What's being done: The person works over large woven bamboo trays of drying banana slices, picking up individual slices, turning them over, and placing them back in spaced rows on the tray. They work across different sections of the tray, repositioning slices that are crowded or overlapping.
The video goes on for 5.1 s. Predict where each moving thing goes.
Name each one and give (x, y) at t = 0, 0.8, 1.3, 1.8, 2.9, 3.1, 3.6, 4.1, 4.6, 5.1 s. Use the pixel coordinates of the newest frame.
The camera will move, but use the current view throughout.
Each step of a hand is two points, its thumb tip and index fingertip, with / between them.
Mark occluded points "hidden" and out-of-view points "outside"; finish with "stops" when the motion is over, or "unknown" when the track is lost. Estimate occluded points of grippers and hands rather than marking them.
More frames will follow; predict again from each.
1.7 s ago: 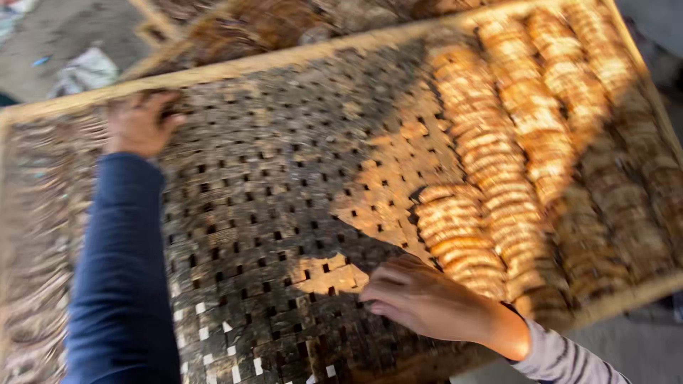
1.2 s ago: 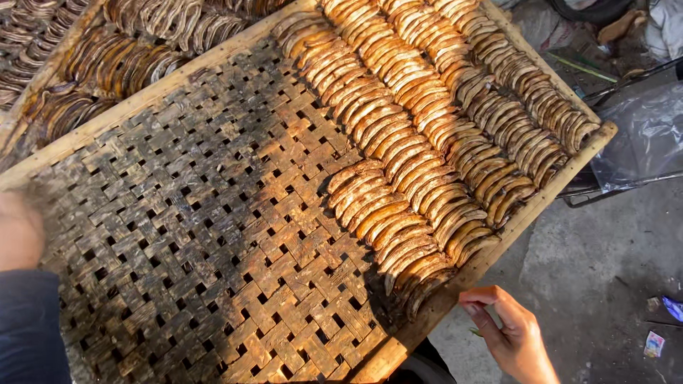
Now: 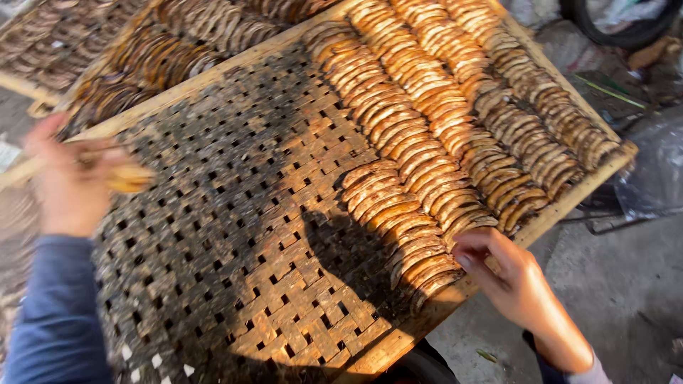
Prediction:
bunch of golden banana slices: (120, 174) (347, 164) (344, 142) (353, 142) stops
left hand: (115, 161)/(66, 121) (357, 155)/(323, 79) (342, 156)/(336, 108) (340, 149)/(341, 112) (289, 209)/(279, 189) (199, 309)/(181, 282) outside outside outside outside/(242, 365)
right hand: (464, 258)/(461, 243) (350, 141)/(344, 140) (357, 139)/(359, 136) (370, 148)/(365, 125) (366, 134)/(366, 129) (333, 198)/(331, 190) outside outside outside (279, 353)/(271, 343)

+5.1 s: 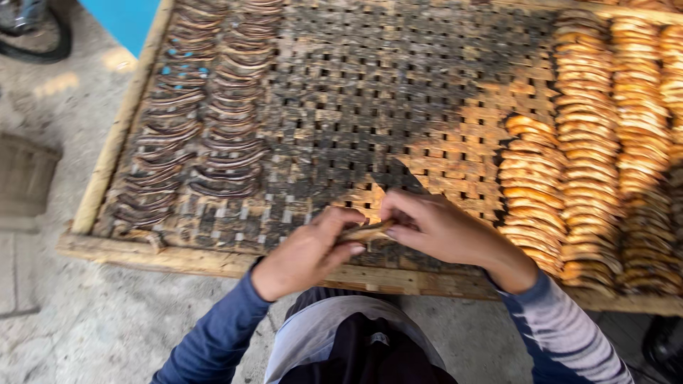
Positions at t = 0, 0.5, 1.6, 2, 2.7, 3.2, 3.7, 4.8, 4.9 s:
bunch of browned banana slices: (366, 231) (468, 274) (473, 267) (473, 264) (465, 270) (465, 262) stops
bunch of browned banana slices: (226, 178) (226, 178) (226, 178) (226, 178) (226, 178) (226, 178) (232, 172) (228, 141) (230, 139)
left hand: (357, 251)/(355, 221) (447, 281)/(458, 262) (456, 265)/(464, 248) (458, 266)/(465, 231) (440, 293)/(448, 258) (392, 266)/(414, 247) (225, 196)/(224, 176) (218, 157)/(223, 140) (217, 152)/(224, 136)
right hand: (390, 233)/(388, 223) (483, 280)/(482, 260) (488, 269)/(489, 255) (491, 262)/(490, 250) (480, 271)/(481, 257) (489, 260)/(484, 248) (278, 225)/(274, 193) (254, 163)/(239, 144) (251, 158)/(237, 139)

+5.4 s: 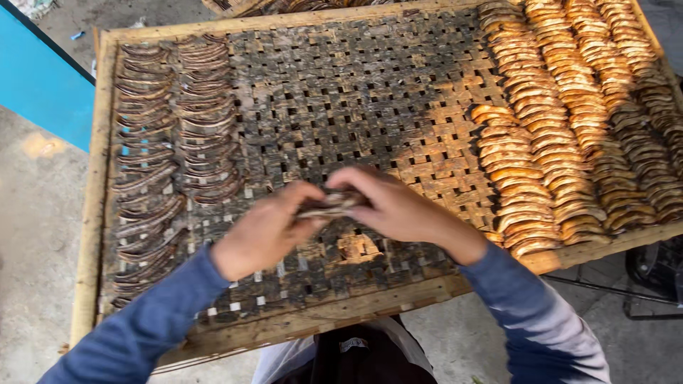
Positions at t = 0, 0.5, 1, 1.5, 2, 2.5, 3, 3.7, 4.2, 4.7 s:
bunch of browned banana slices: (331, 205) (481, 223) (486, 217) (481, 215) (478, 209) (483, 205) (478, 204) (473, 209) stops
bunch of browned banana slices: (213, 183) (213, 183) (213, 183) (213, 183) (213, 183) (213, 183) (213, 183) (213, 183) (226, 168) (225, 154)
left hand: (317, 225)/(314, 202) (454, 232)/(462, 207) (452, 224)/(453, 208) (444, 217)/(442, 209) (450, 210)/(448, 196) (448, 207)/(446, 197) (451, 191)/(453, 184) (321, 181)/(311, 151) (239, 183)/(228, 170) (226, 165)/(221, 157)
right hand: (345, 213)/(334, 192) (487, 235)/(479, 213) (492, 226)/(485, 204) (490, 221)/(482, 200) (491, 212)/(482, 192) (498, 214)/(487, 190) (496, 195)/(490, 186) (516, 199)/(511, 188) (392, 181)/(386, 179) (235, 170)/(224, 147)

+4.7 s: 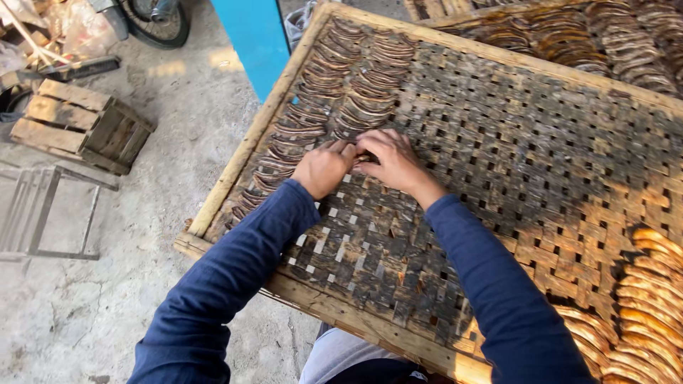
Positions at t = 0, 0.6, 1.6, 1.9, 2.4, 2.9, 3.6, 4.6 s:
bunch of browned banana slices: (357, 153) (357, 147) (436, 170) (577, 294) (597, 330) (589, 321) (595, 323) (584, 310)
left hand: (351, 161)/(351, 152) (350, 150)/(355, 139) (413, 174)/(430, 150) (536, 276)/(580, 271) (556, 300)/(604, 308) (548, 300)/(569, 290) (554, 290)/(583, 288) (542, 300)/(562, 273)
right hand: (356, 169)/(359, 146) (360, 155)/(360, 133) (426, 174)/(430, 153) (566, 292)/(568, 274) (580, 329)/(596, 301) (596, 328)/(608, 313) (604, 331)/(615, 318) (593, 307)/(602, 304)

